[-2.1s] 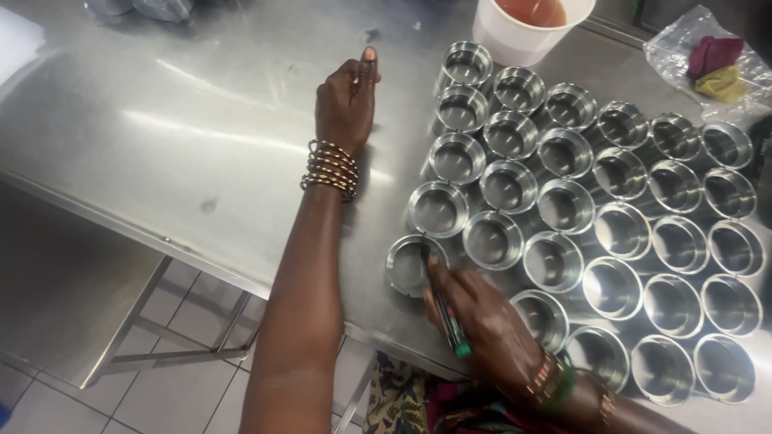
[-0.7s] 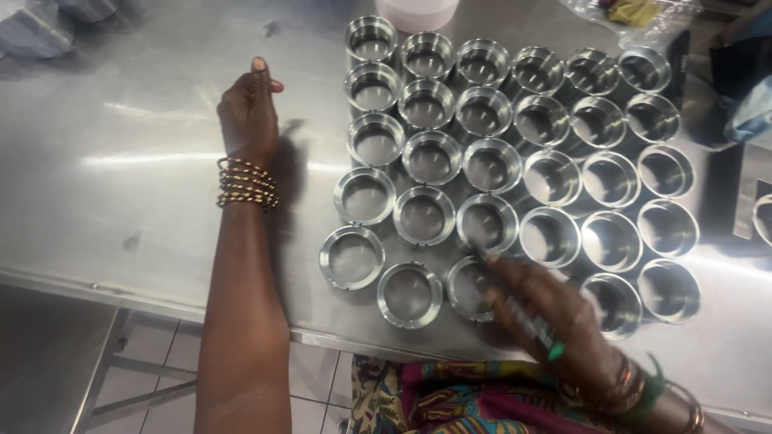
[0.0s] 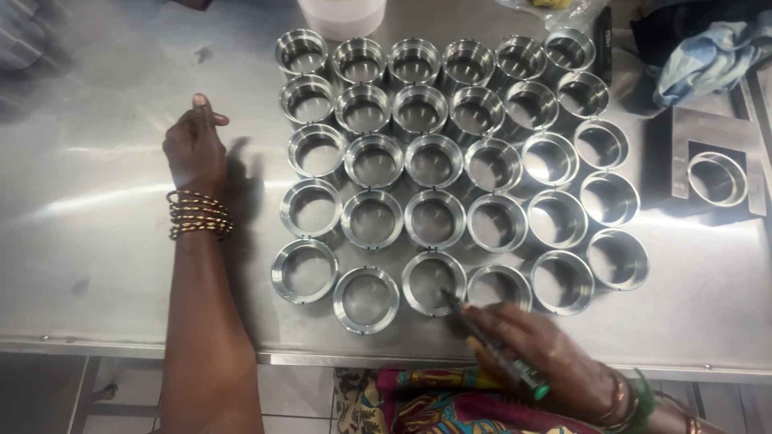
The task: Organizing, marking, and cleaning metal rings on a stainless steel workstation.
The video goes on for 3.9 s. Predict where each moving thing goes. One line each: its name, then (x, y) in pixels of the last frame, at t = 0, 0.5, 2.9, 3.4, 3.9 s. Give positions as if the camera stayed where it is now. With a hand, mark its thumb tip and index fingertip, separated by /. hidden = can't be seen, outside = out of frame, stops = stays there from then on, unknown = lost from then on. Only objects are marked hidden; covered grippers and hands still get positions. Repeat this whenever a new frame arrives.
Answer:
black marker with green cap: (497, 346) (562, 346) (733, 270) (718, 306) (529, 382)
right hand: (476, 349)/(462, 307) (531, 343)/(527, 293) (714, 258)/(736, 221) (701, 285)/(715, 247) (513, 370)/(507, 351)

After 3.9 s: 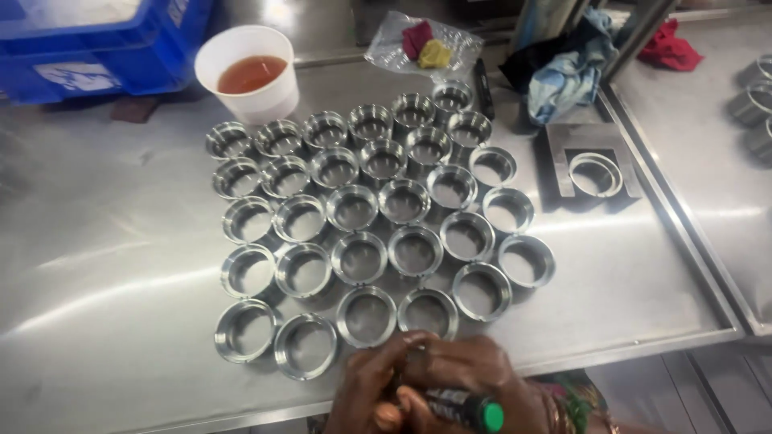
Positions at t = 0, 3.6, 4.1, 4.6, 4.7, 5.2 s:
black marker with green cap: (456, 405) (361, 96) stops
dark red cloth: (416, 39) (201, 30) (225, 51) (236, 48) (232, 96) (103, 308)
steel ring: (245, 330) hidden hidden (241, 333) (247, 333) (236, 302)
right hand: (402, 388)/(400, 373) (237, 40)/(231, 38) (252, 55)/(248, 45) (283, 32)/(274, 23) (287, 72)/(271, 62) (233, 263)/(213, 282)

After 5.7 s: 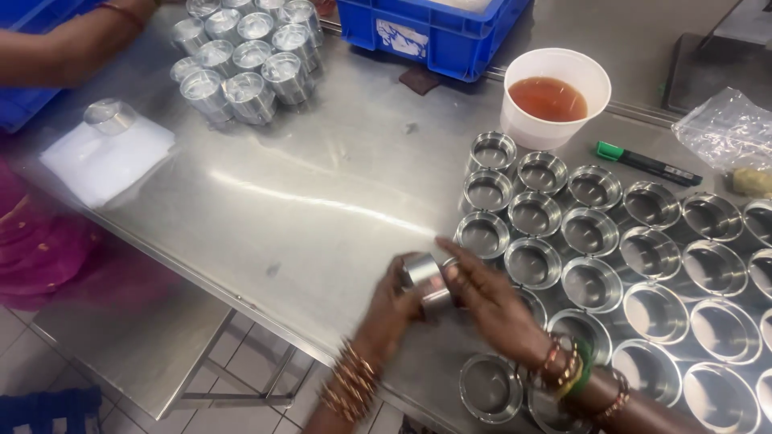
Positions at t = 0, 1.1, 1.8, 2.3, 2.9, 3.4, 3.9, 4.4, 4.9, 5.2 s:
dark red cloth: (456, 287) (470, 293) (584, 253) (531, 237) (487, 277) (434, 210) (463, 261) (444, 253) (430, 200) (468, 236)
steel ring: (427, 281) (238, 161) stops
steel ring: hidden (445, 292) (341, 218) (276, 186) stops
steel ring: (481, 235) (481, 235) (481, 235) (473, 241) (449, 259) (316, 164) stops
steel ring: (487, 190) (487, 190) (487, 190) (487, 190) (487, 190) (468, 219) (443, 255) (406, 257) (255, 234) (255, 234)
steel ring: (492, 152) (492, 152) (492, 152) (492, 152) (492, 152) (492, 152) (492, 152) (492, 152) (463, 177) (423, 257)
left hand: (435, 282)/(422, 254) (434, 318)/(431, 274) (374, 243)/(349, 211) (491, 271)/(466, 226) (475, 277)/(449, 233) (426, 244)/(398, 185) (439, 272)/(432, 234) (426, 276)/(402, 236) (414, 251)/(366, 198) (438, 283)/(408, 232)
right hand: (460, 264)/(442, 241) (452, 263)/(430, 258) (600, 233)/(577, 224) (542, 232)/(531, 211) (486, 244)/(467, 230) (441, 189)/(429, 177) (450, 229)/(431, 225) (457, 231)/(442, 215) (431, 182)/(421, 169) (465, 227)/(450, 218)

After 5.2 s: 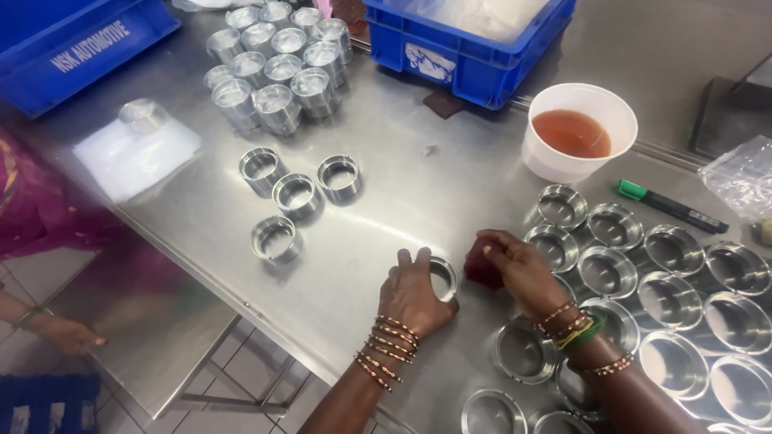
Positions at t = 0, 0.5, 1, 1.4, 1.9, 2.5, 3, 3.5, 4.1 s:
dark red cloth: (485, 262) (449, 319) (542, 245) (487, 253) (468, 301) (569, 222) (497, 248) (491, 295) (528, 285)
steel ring: (437, 278) (463, 306) (356, 230) (325, 224) stops
steel ring: (551, 247) (551, 247) (491, 255) (439, 261) (446, 290) (420, 214) (396, 158) stops
steel ring: (561, 207) (561, 207) (561, 207) (561, 207) (561, 207) (552, 207) (470, 264) (468, 286) (384, 232)
left hand: (452, 306)/(425, 252) (453, 292)/(424, 271) (398, 271)/(377, 218) (457, 293)/(423, 233) (451, 297)/(430, 268) (426, 228)/(416, 189) (489, 293)/(457, 227) (469, 281)/(456, 265) (410, 262)/(393, 211)
right hand: (483, 252)/(468, 241) (471, 281)/(451, 258) (550, 227)/(537, 212) (487, 236)/(472, 228) (457, 263)/(436, 262) (582, 203)/(569, 191) (502, 227)/(487, 207) (484, 259)/(463, 251) (533, 262)/(518, 242)

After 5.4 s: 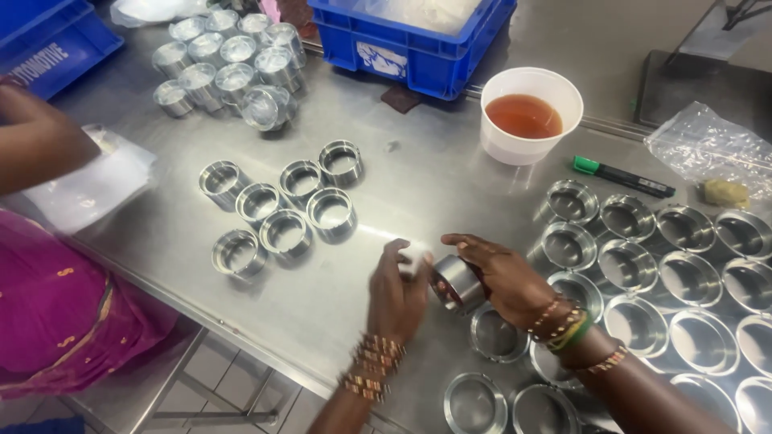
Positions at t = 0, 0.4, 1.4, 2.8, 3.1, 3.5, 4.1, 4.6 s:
dark red cloth: (446, 293) (491, 249) (450, 261) (508, 250) (511, 242) (460, 308) (476, 291) (510, 212)
steel ring: (456, 283) (432, 239) (324, 148) stops
steel ring: (498, 332) (498, 332) (424, 288) (324, 185) stops
steel ring: (568, 246) (568, 246) (568, 246) hidden (449, 272) (471, 297) (463, 280) (312, 250)
left hand: (443, 267)/(424, 255) (453, 258)/(428, 210) (437, 338)/(410, 261) (405, 244)/(384, 192) (459, 300)/(441, 236) (447, 282)/(431, 259) (469, 284)/(450, 258) (394, 265)/(365, 207)
right hand: (461, 249)/(438, 246) (502, 229)/(489, 217) (452, 256)/(438, 239) (516, 228)/(507, 214) (508, 223)/(494, 216) (477, 252)/(452, 256) (476, 254)/(454, 249) (515, 198)/(506, 191)

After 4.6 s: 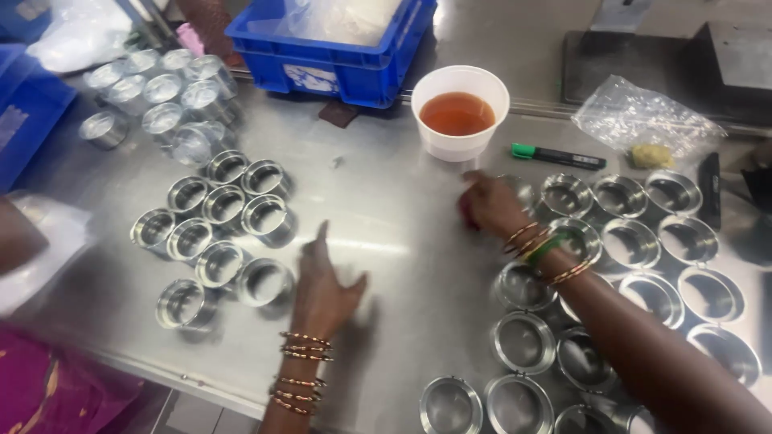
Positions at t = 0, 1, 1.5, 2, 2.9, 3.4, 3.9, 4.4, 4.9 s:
dark red cloth: (468, 209) (476, 249) (481, 272) (457, 288) (547, 190) (480, 253) (435, 309) (546, 240) (488, 250)
steel ring: (513, 193) (443, 291) (325, 196) stops
steel ring: (525, 286) (525, 286) (538, 272) (431, 279) (335, 239) (321, 229) stops
steel ring: (566, 195) (566, 195) (566, 195) (566, 195) (473, 251) (424, 281) (449, 297) (396, 241) (342, 185)
steel ring: (574, 241) (574, 241) (574, 241) (574, 241) (574, 241) (574, 241) (574, 241) (533, 252) (495, 262)
left hand: (360, 280)/(323, 227) (461, 314)/(430, 263) (384, 246)/(368, 193) (427, 312)/(425, 258) (358, 256)/(334, 212) (434, 307)/(406, 248) (433, 291)/(410, 282) (412, 262)/(387, 214) (387, 213)/(354, 161)
right hand: (470, 195)/(462, 189) (444, 269)/(424, 264) (485, 254)/(472, 241) (452, 259)/(432, 257) (561, 173)/(560, 153) (478, 239)/(469, 225) (448, 263)/(426, 260) (551, 221)/(535, 208) (493, 236)/(482, 223)

